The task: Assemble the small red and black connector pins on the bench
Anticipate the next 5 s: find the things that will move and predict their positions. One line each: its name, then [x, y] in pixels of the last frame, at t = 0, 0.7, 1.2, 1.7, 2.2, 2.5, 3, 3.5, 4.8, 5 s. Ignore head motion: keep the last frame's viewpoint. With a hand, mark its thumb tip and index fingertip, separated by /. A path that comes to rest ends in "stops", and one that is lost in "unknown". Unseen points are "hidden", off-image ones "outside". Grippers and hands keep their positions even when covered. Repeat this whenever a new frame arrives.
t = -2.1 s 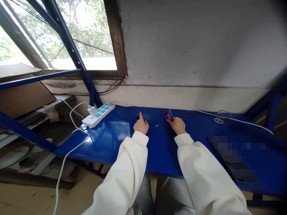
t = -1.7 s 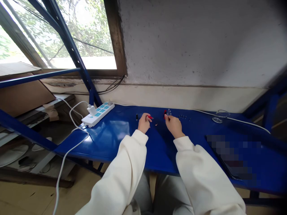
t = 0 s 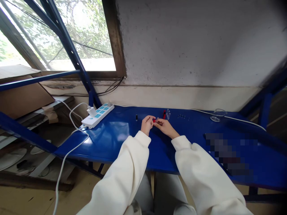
red connector pin: [154, 121] [165, 118] stops
black connector pin: [136, 117] [136, 117] [136, 117] [139, 117] [141, 117] [152, 115] stops
left hand: [153, 116]/[155, 119] [156, 119]/[158, 120] [151, 116]/[148, 112] [137, 114]/[132, 114] [145, 114]/[140, 114] [152, 115]/[151, 114] [152, 115]/[152, 114] [153, 115]/[152, 114] [151, 114]/[151, 116] [151, 114]/[151, 116]
right hand: [154, 124]/[154, 125] [165, 120]/[165, 121] [166, 120]/[168, 122] [167, 121]/[170, 122] [163, 120]/[166, 126] [159, 118]/[158, 123] [156, 120]/[156, 122] stops

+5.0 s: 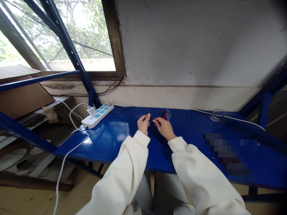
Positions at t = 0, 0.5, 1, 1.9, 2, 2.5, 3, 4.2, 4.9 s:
black connector pin: [150, 116] [152, 116] [160, 122] [153, 117] [153, 116] [149, 114] [151, 116] [151, 117] [152, 118]
left hand: [150, 114]/[150, 116] [153, 115]/[153, 115] [164, 122]/[163, 122] [165, 124]/[166, 119] [164, 124]/[165, 120] [151, 114]/[150, 113] [150, 116]/[149, 115] [151, 116]/[150, 115] [154, 117]/[152, 116]
right hand: [155, 121]/[154, 122] [156, 121]/[155, 120] [170, 124]/[170, 123] [169, 125]/[170, 124] [169, 125]/[170, 124] [163, 115]/[164, 116] [156, 122]/[157, 122] stops

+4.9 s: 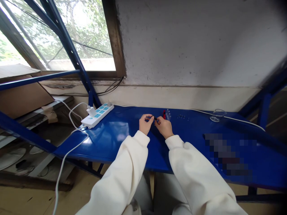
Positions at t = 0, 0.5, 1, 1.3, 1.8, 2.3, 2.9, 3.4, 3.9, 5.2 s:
black connector pin: [152, 118] [151, 117] [142, 116] [140, 117] stops
left hand: [154, 117]/[152, 116] [155, 118]/[153, 120] [146, 118]/[144, 119] [141, 120]/[140, 120] [140, 121]/[139, 121] [141, 118]/[137, 116] [163, 123]/[165, 117] [163, 120]/[163, 120] [160, 117]/[159, 117] [163, 118]/[164, 115]
right hand: [156, 121]/[157, 121] [155, 121]/[155, 121] [154, 122]/[153, 120] [156, 119]/[155, 118] [172, 117]/[173, 118] [169, 123]/[171, 123] [168, 122]/[170, 122] [168, 122]/[170, 122] [165, 123]/[166, 123] [164, 123]/[165, 123]

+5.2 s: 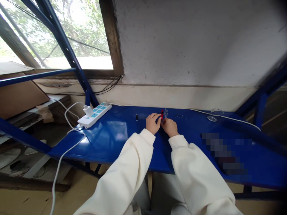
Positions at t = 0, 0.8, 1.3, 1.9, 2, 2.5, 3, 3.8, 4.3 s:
red connector pin: [162, 118] [162, 120] [162, 120] [146, 112] [143, 114] [140, 117] stops
left hand: [160, 118]/[161, 115] [160, 119]/[160, 119] [161, 120]/[162, 120] [146, 111]/[146, 111] [143, 112]/[143, 112] [140, 115]/[140, 114] stops

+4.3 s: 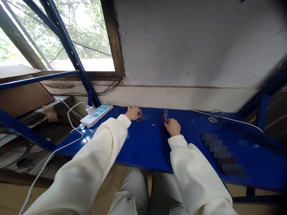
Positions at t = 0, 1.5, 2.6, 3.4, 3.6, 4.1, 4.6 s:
red connector pin: [162, 116] [158, 115] [154, 117] [158, 121] [158, 121] [144, 118] [143, 119]
left hand: [140, 116]/[140, 115] [155, 117]/[156, 117] [152, 118]/[153, 115] [156, 121]/[156, 121] [155, 119]/[155, 120] [144, 114]/[144, 115] [142, 115]/[143, 116]
right hand: [166, 122]/[166, 123] [166, 120]/[167, 120] [159, 123]/[159, 123] [159, 122]/[159, 123] [158, 122]/[159, 123] stops

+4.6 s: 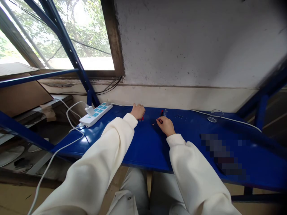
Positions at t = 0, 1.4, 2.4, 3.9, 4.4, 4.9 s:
left hand: [142, 115]/[143, 115] [162, 115]/[163, 115] [155, 120]/[155, 119] [155, 120]/[154, 113] [154, 119]/[154, 115] [155, 119]/[155, 117]
right hand: [158, 120]/[157, 121] [166, 121]/[166, 119] [161, 120]/[163, 116] [163, 114]/[163, 116] [161, 115]/[160, 116] [162, 119]/[159, 114]

